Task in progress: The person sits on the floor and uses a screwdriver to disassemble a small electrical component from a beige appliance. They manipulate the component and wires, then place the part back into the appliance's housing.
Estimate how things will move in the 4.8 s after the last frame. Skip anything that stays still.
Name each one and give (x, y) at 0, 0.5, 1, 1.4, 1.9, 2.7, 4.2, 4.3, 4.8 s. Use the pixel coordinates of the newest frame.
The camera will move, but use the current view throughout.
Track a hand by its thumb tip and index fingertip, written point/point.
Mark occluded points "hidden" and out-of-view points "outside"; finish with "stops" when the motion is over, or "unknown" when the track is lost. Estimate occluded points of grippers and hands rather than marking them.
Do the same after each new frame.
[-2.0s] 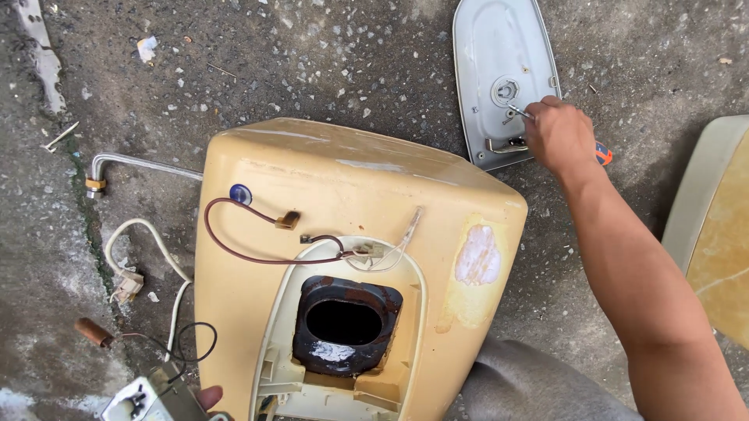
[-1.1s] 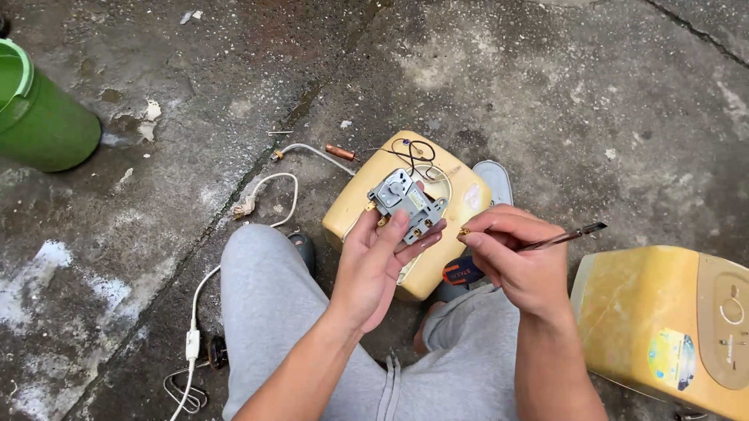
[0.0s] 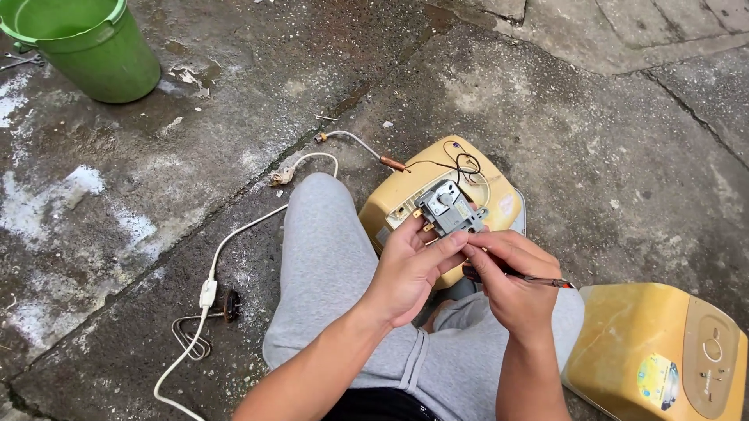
grey metal thermostat with copper probe: (449, 208) (433, 209) (436, 215) (438, 220) (453, 230) (455, 236) (456, 251) (456, 251) (432, 231)
orange and navy screwdriver: (482, 271) (475, 274) (494, 285) (492, 288) (501, 284) (559, 309) (531, 291) (547, 288) (520, 262)
left hand: (464, 236)/(457, 217) (443, 231)/(443, 216) (440, 235)/(440, 227) (442, 238)/(445, 229) (456, 250)/(460, 245) (463, 270)/(459, 247) (456, 280)/(465, 265) (454, 279)/(465, 265) (436, 249)/(437, 245)
right hand: (466, 244)/(468, 239) (462, 249)/(464, 242) (505, 261)/(512, 247) (494, 265)/(501, 251) (501, 257)/(508, 251) (487, 269)/(482, 272) (482, 290)/(493, 269) (485, 291)/(496, 268) (584, 211)/(558, 215)

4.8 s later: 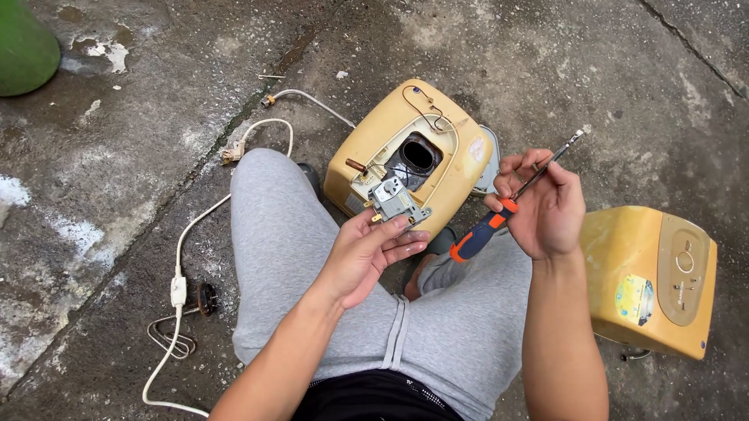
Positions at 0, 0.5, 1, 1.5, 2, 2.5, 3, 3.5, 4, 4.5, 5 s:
grey metal thermostat with copper probe: (396, 201) (378, 190) (373, 185) (377, 186) (373, 184) (369, 178) (374, 182) (370, 181) (366, 178) (367, 181) (370, 189)
orange and navy screwdriver: (494, 220) (464, 229) (436, 213) (455, 225) (426, 234) (416, 244) (406, 259) (414, 258) (409, 253) (427, 224) (404, 224)
left hand: (401, 221)/(403, 215) (382, 206)/(383, 200) (379, 196)/(378, 192) (381, 200)/(380, 194) (380, 196)/(379, 189) (374, 190)/(373, 181) (386, 198)/(381, 189) (384, 193)/(377, 185) (379, 192)/(372, 183) (377, 194)/(373, 188) (384, 199)/(379, 202)
right hand: (557, 155)/(530, 164) (516, 168)/(485, 164) (456, 178)/(444, 167) (474, 168)/(462, 158) (432, 193)/(421, 173) (406, 201)/(398, 191) (397, 213)/(383, 227) (401, 223)/(391, 230) (399, 220)/(391, 226) (441, 190)/(430, 186) (419, 192)/(414, 183)

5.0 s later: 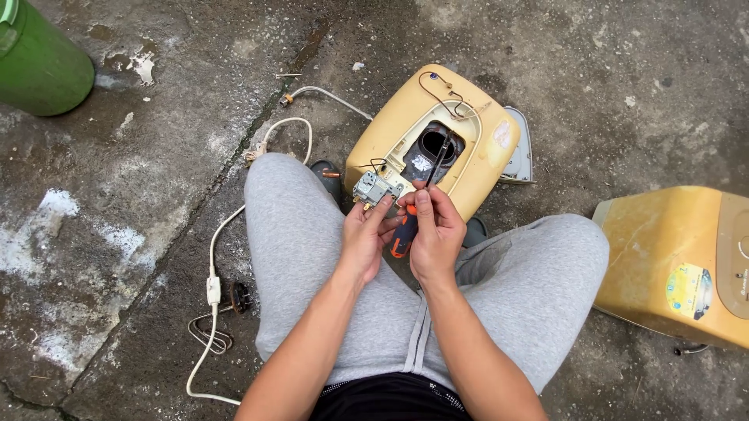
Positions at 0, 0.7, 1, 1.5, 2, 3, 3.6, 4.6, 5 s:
grey metal thermostat with copper probe: (374, 189) (373, 194) (388, 193) (389, 198) (393, 203) (387, 196) (412, 208) (419, 216) (418, 215)
orange and navy screwdriver: (408, 226) (391, 225) (396, 228) (398, 232) (401, 239) (401, 232) (413, 249) (430, 249) (426, 251)
left hand: (389, 200)/(385, 202) (390, 203)/(387, 208) (398, 209)/(394, 210) (399, 217)/(398, 214) (407, 215)/(402, 219) (399, 213)/(395, 215) (420, 228)/(418, 228) (429, 234)/(428, 235) (427, 233)/(424, 231)
right hand: (422, 192)/(417, 182) (396, 192)/(399, 187) (409, 198)/(409, 194) (412, 191)/(413, 194) (428, 187)/(421, 197) (416, 193)/(401, 191) (455, 192)/(440, 185) (476, 186)/(462, 185) (490, 197)/(472, 197)

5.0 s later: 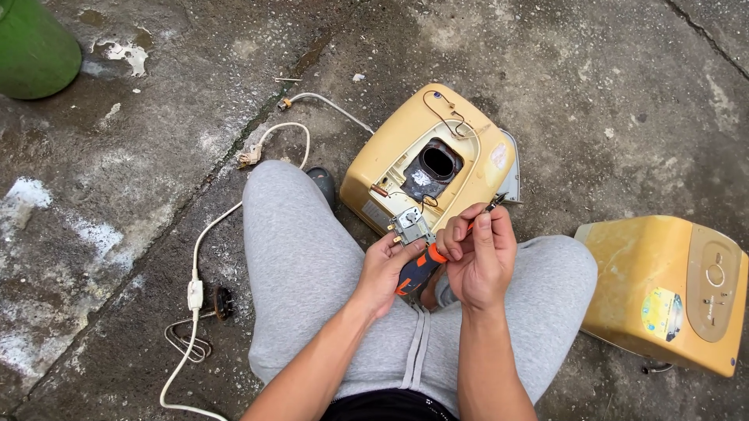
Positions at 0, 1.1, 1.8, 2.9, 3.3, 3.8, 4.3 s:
orange and navy screwdriver: (424, 264) (456, 259) (461, 261) (464, 252) stops
right hand: (489, 215)/(472, 214) (424, 241)/(419, 239) (427, 241)/(420, 241) (422, 246)/(423, 244) (420, 246)/(419, 244) (417, 243)/(417, 237) (419, 242)/(420, 233)

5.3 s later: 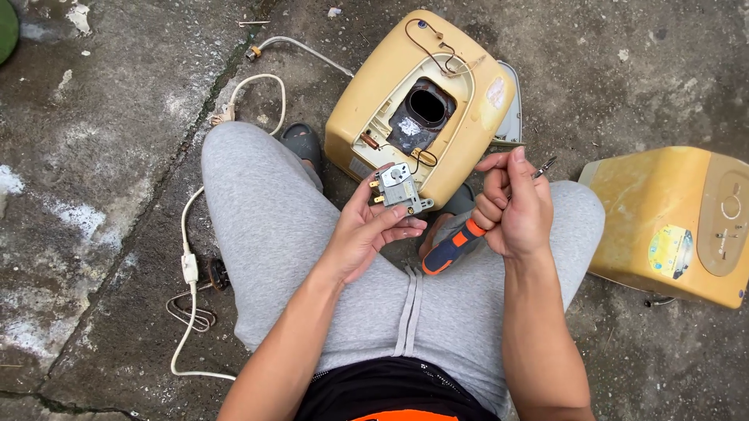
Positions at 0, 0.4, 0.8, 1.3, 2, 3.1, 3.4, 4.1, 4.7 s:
grey metal thermostat with copper probe: (398, 187) (400, 190) (392, 183) (383, 182) (395, 194) (409, 192) (400, 191) stops
orange and navy screwdriver: (460, 239) (459, 241) (420, 235) (410, 247) (426, 266) (412, 269) (408, 268) (409, 261) (408, 261)
left hand: (399, 211)/(389, 168) (394, 202)/(390, 161) (377, 181)/(406, 181) (372, 182)/(393, 199) (387, 199)/(408, 211) (392, 195)/(427, 189) (384, 192)/(418, 191) (383, 192)/(402, 210) (386, 194)/(405, 209)
right hand: (526, 148)/(484, 165) (528, 146)/(487, 164) (544, 184)/(495, 193) (488, 261)/(467, 261) (480, 304)/(501, 298) (488, 301)/(496, 288) (441, 301)/(456, 302) (436, 281)/(448, 294) (471, 306)/(456, 306)

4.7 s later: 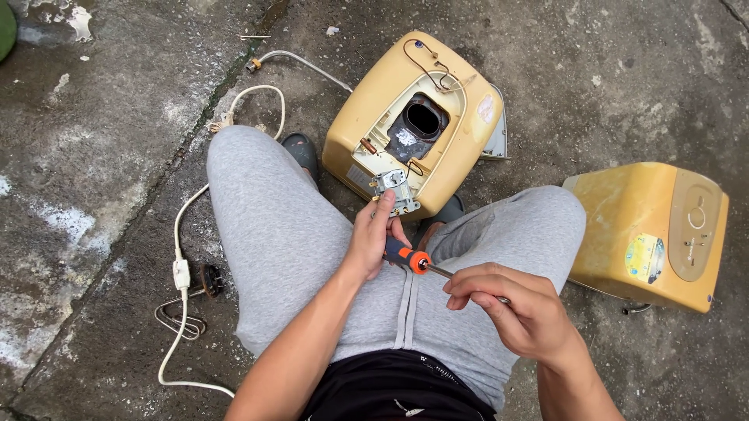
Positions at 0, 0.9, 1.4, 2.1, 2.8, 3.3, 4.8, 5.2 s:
orange and navy screwdriver: (410, 256) (447, 253) (517, 271) (515, 259) (513, 258) (518, 262) (484, 270) (483, 270)
left hand: (386, 195)/(403, 211) (385, 187)/(398, 205) (386, 188)/(413, 185) (390, 193)/(410, 182) (389, 191)/(410, 183) (396, 197)/(413, 185) (394, 188)/(406, 180) (394, 187)/(405, 181)
right hand: (474, 293)/(460, 294) (432, 255)/(427, 240) (515, 286)/(520, 259) (517, 273)/(520, 249) (515, 273)/(519, 248) (521, 279)/(523, 253) (497, 270)/(481, 269) (495, 270)/(479, 271)

